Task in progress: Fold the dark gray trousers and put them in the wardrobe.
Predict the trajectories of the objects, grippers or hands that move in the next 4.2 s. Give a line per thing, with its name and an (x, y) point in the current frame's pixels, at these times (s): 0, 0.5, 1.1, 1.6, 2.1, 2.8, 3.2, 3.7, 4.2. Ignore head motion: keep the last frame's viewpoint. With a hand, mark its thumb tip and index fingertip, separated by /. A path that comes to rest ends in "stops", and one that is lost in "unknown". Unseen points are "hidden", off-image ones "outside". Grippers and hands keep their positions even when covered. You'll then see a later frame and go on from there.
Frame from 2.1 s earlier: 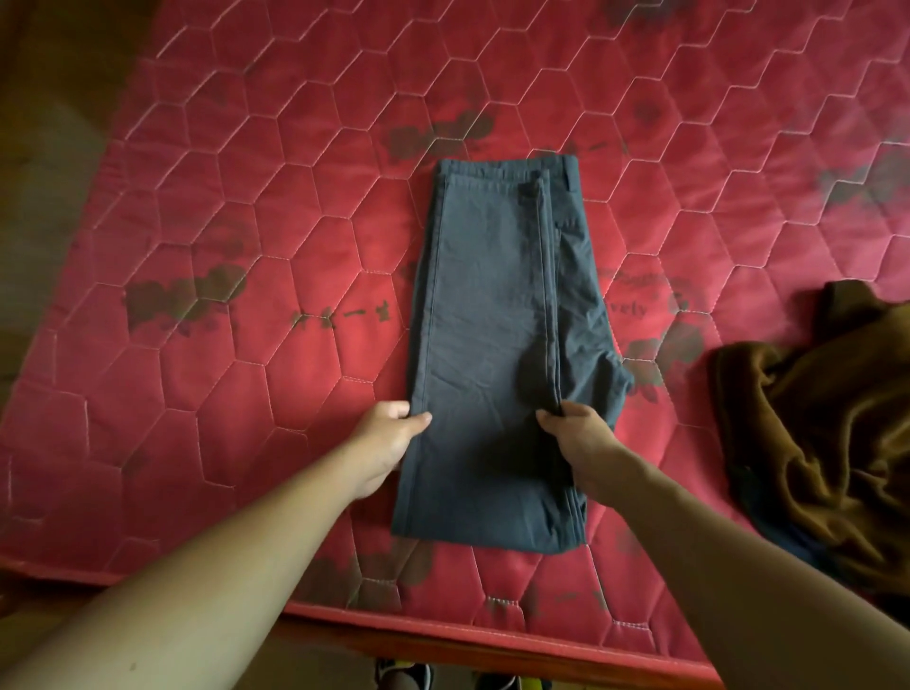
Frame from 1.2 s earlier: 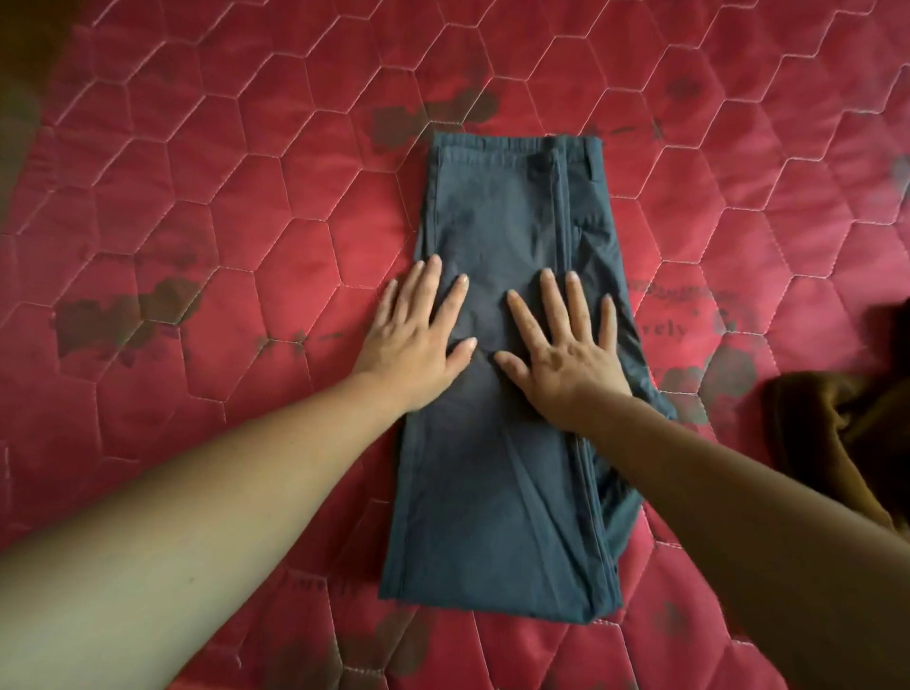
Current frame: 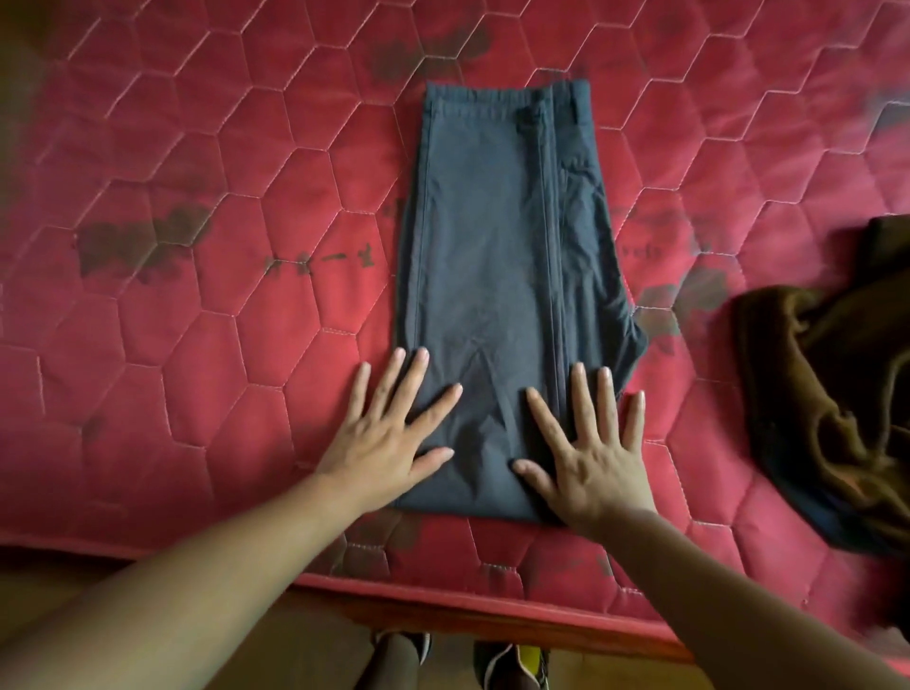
dark gray trousers: (509, 302) (509, 302) (511, 280) (506, 237) (496, 306) (505, 265) stops
left hand: (444, 446)/(451, 383) (475, 497)/(474, 424) (414, 419)/(417, 406) (416, 333)/(415, 314) (407, 350)/(414, 317) (424, 234)/(403, 191) (478, 242)/(471, 180) (469, 321)/(472, 260) (454, 317)/(452, 260)
right hand: (520, 456)/(537, 389) (487, 517)/(487, 427) (566, 507)/(555, 436) (566, 338)/(567, 328) (557, 392)/(579, 396) (590, 260)/(585, 246) (501, 239)/(521, 182) (510, 333)/(529, 276) (535, 329)/(561, 275)

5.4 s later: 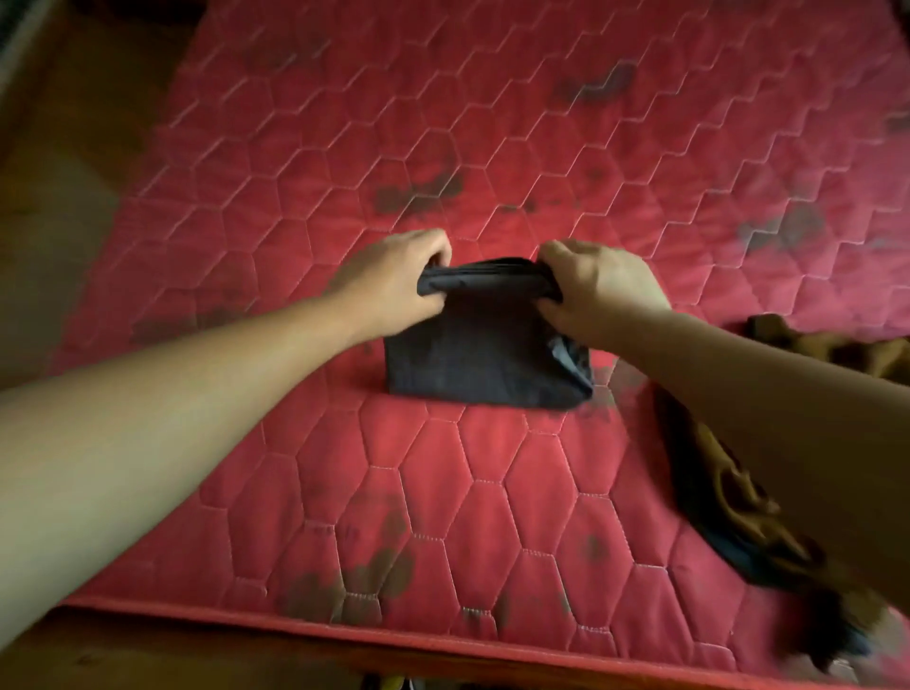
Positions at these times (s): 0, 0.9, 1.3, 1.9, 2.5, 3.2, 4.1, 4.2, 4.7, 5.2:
dark gray trousers: (489, 330) (488, 390) (488, 390) (490, 385) (486, 371) hidden hidden hidden hidden hidden
left hand: (436, 297)/(440, 274) (464, 417)/(443, 362) (471, 362)/(458, 311) (436, 379)/(431, 345) (417, 354)/(431, 303) unknown
right hand: (540, 302)/(548, 268) (483, 423)/(508, 372) (486, 364)/(504, 319) (534, 401)/(552, 375) (542, 365)/(525, 325) unknown

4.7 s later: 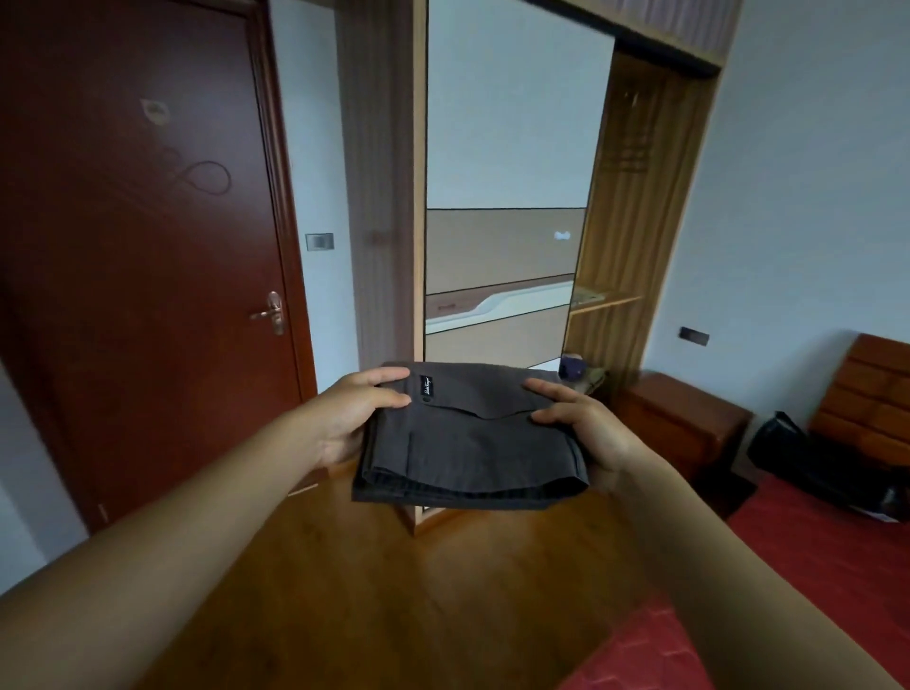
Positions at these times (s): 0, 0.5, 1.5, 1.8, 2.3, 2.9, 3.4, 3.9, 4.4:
dark gray trousers: (472, 434) (456, 355) (580, 284) (615, 288) (665, 280) (657, 269) (618, 265) (581, 276) (556, 288)
left hand: (407, 404)/(416, 376) (413, 338)/(420, 321) (558, 271)/(566, 264) (595, 277)/(603, 270) (643, 273)/(647, 264) (639, 264)/(639, 257) (602, 264)/(598, 258) (568, 280)/(561, 274) (546, 296)/(540, 297)
right hand: (532, 418)/(521, 385) (495, 348)/(490, 329) (607, 285)/(610, 275) (640, 290)/(644, 280) (687, 282)/(688, 273) (675, 267)/(673, 260) (631, 264)/(626, 257) (590, 277)/(577, 271) (568, 294)/(557, 292)

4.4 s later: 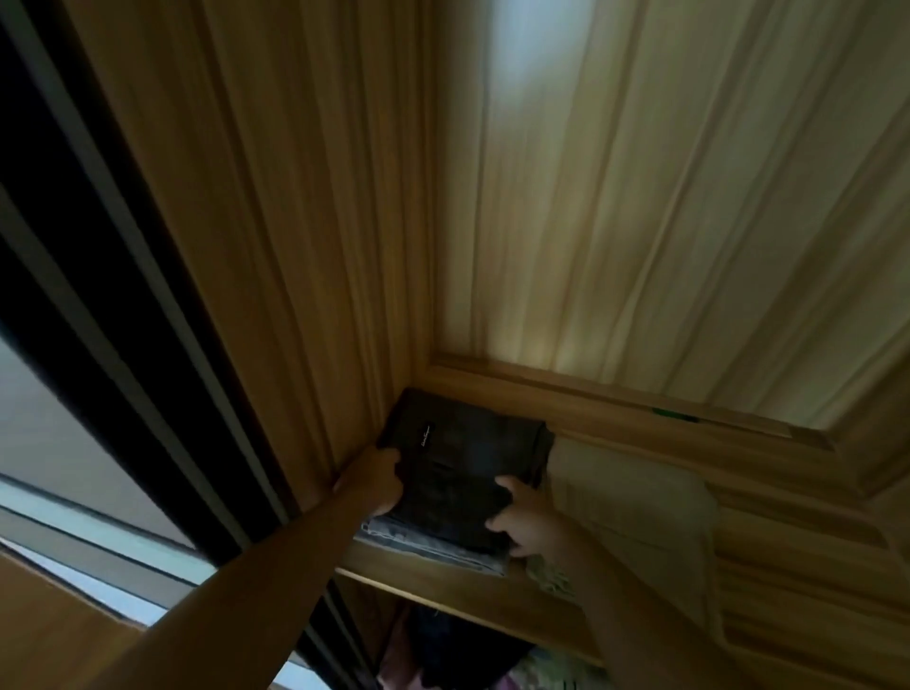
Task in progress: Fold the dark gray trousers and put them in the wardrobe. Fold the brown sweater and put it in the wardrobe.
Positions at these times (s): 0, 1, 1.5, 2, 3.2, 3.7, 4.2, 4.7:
left hand: (391, 478)/(394, 464) (448, 447)/(436, 419) (452, 457)/(438, 423) (435, 490)/(424, 468) unknown
right hand: (487, 522)/(493, 477) (462, 453)/(484, 443) (459, 464)/(481, 460) (455, 504)/(472, 479) unknown

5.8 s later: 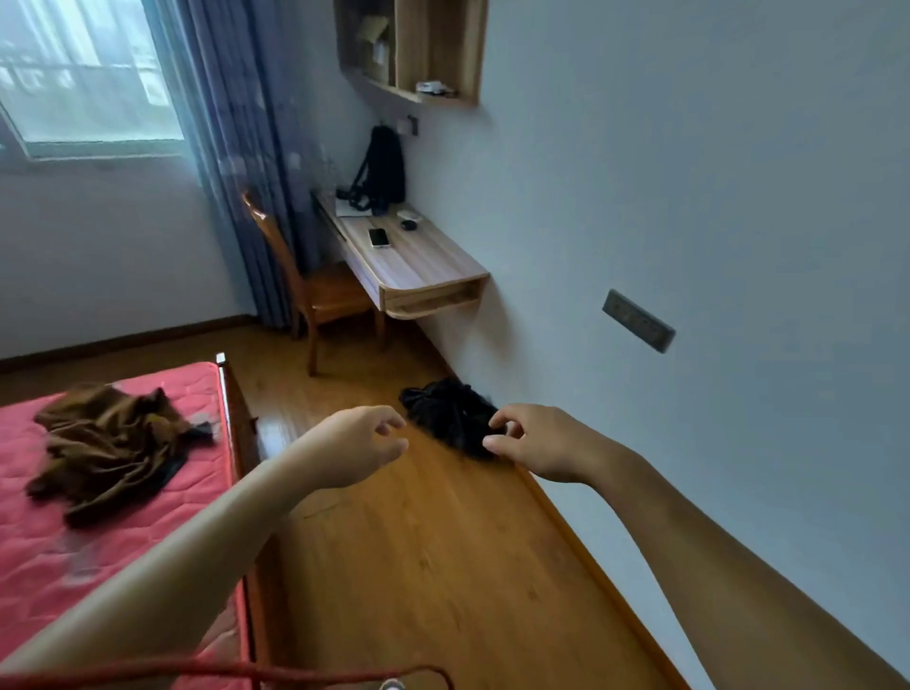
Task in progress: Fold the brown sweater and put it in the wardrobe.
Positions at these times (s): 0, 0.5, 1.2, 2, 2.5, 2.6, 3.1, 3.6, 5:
brown sweater: (111, 450) (111, 450) (111, 450) (111, 450) (111, 450) (111, 450) (111, 450) (131, 435) outside
left hand: (409, 442)/(409, 420) (304, 313)/(298, 309) (201, 242)/(189, 247) outside outside (1, 353)/outside (71, 430)/(40, 436) (102, 455)/(78, 460) outside
right hand: (485, 438)/(488, 423) (360, 295)/(362, 294) (233, 234)/(230, 236) (37, 258)/(35, 266) outside (15, 342)/(8, 350) (80, 411)/(68, 416) (100, 426)/(87, 434) outside

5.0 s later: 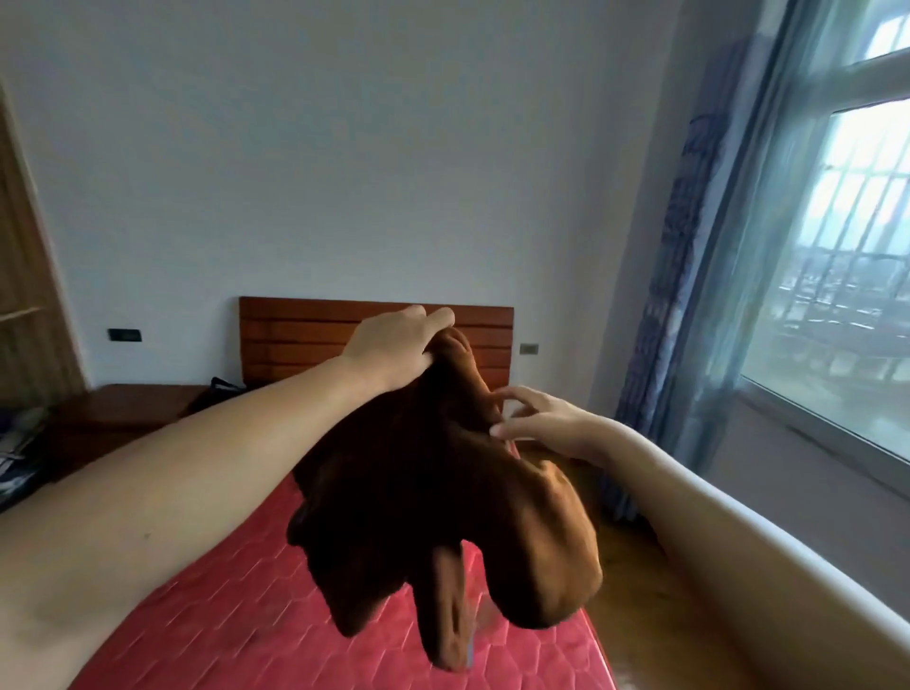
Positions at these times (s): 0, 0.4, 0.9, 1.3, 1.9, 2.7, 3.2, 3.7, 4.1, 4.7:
brown sweater: (441, 491) (348, 502) (319, 532) (329, 548) (311, 557) (242, 576) (298, 621) (346, 619) (325, 534) (356, 532)
left hand: (433, 348)/(446, 325) (368, 373)/(385, 344) (287, 392)/(308, 350) (297, 433)/(297, 428) (339, 352)/(343, 359) (266, 386)/(254, 351) (314, 496)/(328, 429) (332, 424)/(339, 424) (326, 353)/(357, 345) (162, 362)/(143, 376)
right hand: (490, 430)/(487, 398) (384, 465)/(414, 430) (363, 434)/(378, 420) (429, 418)/(446, 405) (270, 561)/(327, 494) (321, 444)/(298, 447) (299, 408)/(297, 435) (327, 494)/(379, 449) (376, 572)/(375, 558) (381, 422)/(392, 446)

